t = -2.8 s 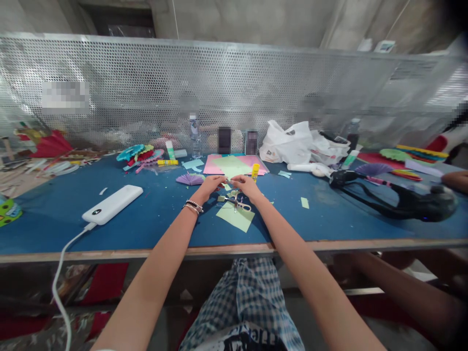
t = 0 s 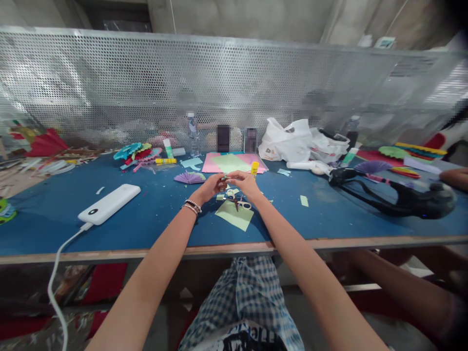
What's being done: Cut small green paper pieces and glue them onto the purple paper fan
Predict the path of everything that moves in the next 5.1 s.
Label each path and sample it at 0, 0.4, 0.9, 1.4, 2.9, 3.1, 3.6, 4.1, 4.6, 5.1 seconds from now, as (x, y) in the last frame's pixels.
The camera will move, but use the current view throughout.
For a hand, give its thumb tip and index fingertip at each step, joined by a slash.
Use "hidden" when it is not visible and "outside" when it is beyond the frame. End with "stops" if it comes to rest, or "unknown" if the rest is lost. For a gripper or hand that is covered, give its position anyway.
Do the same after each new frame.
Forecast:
left hand: (228, 177)/(225, 182) (229, 176)/(227, 182) (230, 177)/(228, 184) (229, 174)/(226, 183) (233, 182)/(236, 180) (232, 180)/(235, 180) (233, 179)/(235, 181) (234, 181)/(235, 182) (232, 179)/(233, 183) (220, 173)/(222, 177)
right hand: (228, 181)/(227, 177) (231, 178)/(228, 179) (231, 178)/(229, 178) (231, 176)/(232, 177) (233, 176)/(233, 177) (234, 174)/(233, 179) (235, 173)/(232, 177) (233, 175)/(232, 178) (234, 175)/(231, 179) (244, 200)/(232, 193)

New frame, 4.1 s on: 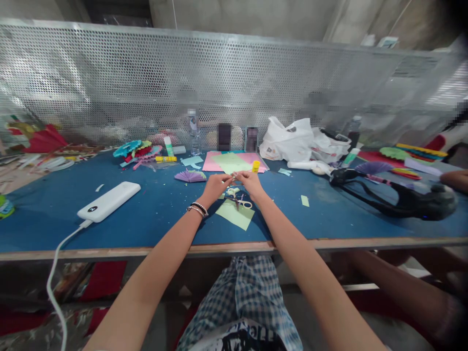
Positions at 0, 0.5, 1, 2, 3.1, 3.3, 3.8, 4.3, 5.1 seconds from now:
white-handled scissors: (239, 202) (239, 202) (239, 202) (237, 192) (230, 185) (230, 186) (228, 180) stops
small green paper piece: (233, 175) (231, 175) (220, 172) (214, 169) (221, 168) (221, 168) (223, 166) stops
left hand: (235, 180)/(236, 181) (233, 177)/(234, 182) (221, 171)/(222, 176) (215, 170)/(214, 168) (219, 167)/(221, 168) (219, 167)/(221, 169) (221, 165)/(225, 166) stops
right hand: (234, 173)/(233, 177) (235, 173)/(231, 177) (245, 199)/(232, 192) (245, 196)/(238, 190) (232, 188)/(231, 191) (232, 188)/(229, 190) (227, 187)/(229, 191) stops

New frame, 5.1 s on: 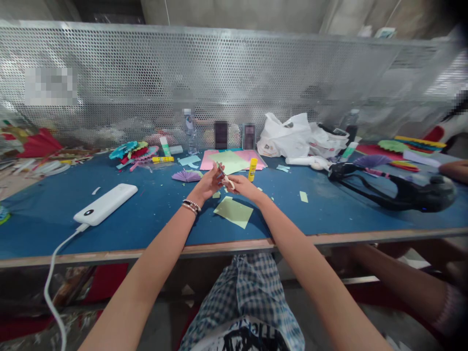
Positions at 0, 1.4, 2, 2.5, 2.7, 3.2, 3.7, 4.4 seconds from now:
left hand: (217, 163)/(222, 165) (219, 165)/(219, 176) (216, 167)/(216, 177) (217, 165)/(216, 176) (216, 165)/(215, 176) (214, 164)/(215, 175) stops

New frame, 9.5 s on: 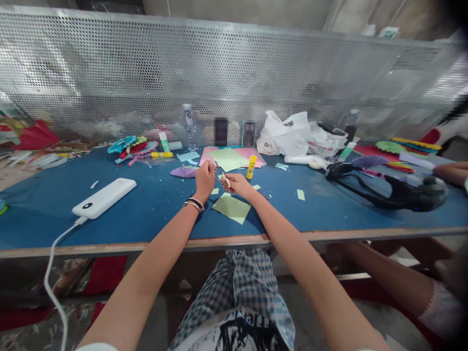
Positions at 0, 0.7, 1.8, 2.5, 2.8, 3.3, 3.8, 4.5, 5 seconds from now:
right hand: (222, 180)/(228, 187) (219, 181)/(225, 188) (222, 178)/(224, 184) (233, 180)/(231, 170) (231, 174)/(229, 169) (225, 180)/(226, 179) (224, 180)/(224, 180) (222, 181)/(221, 182) (234, 178)/(231, 165)

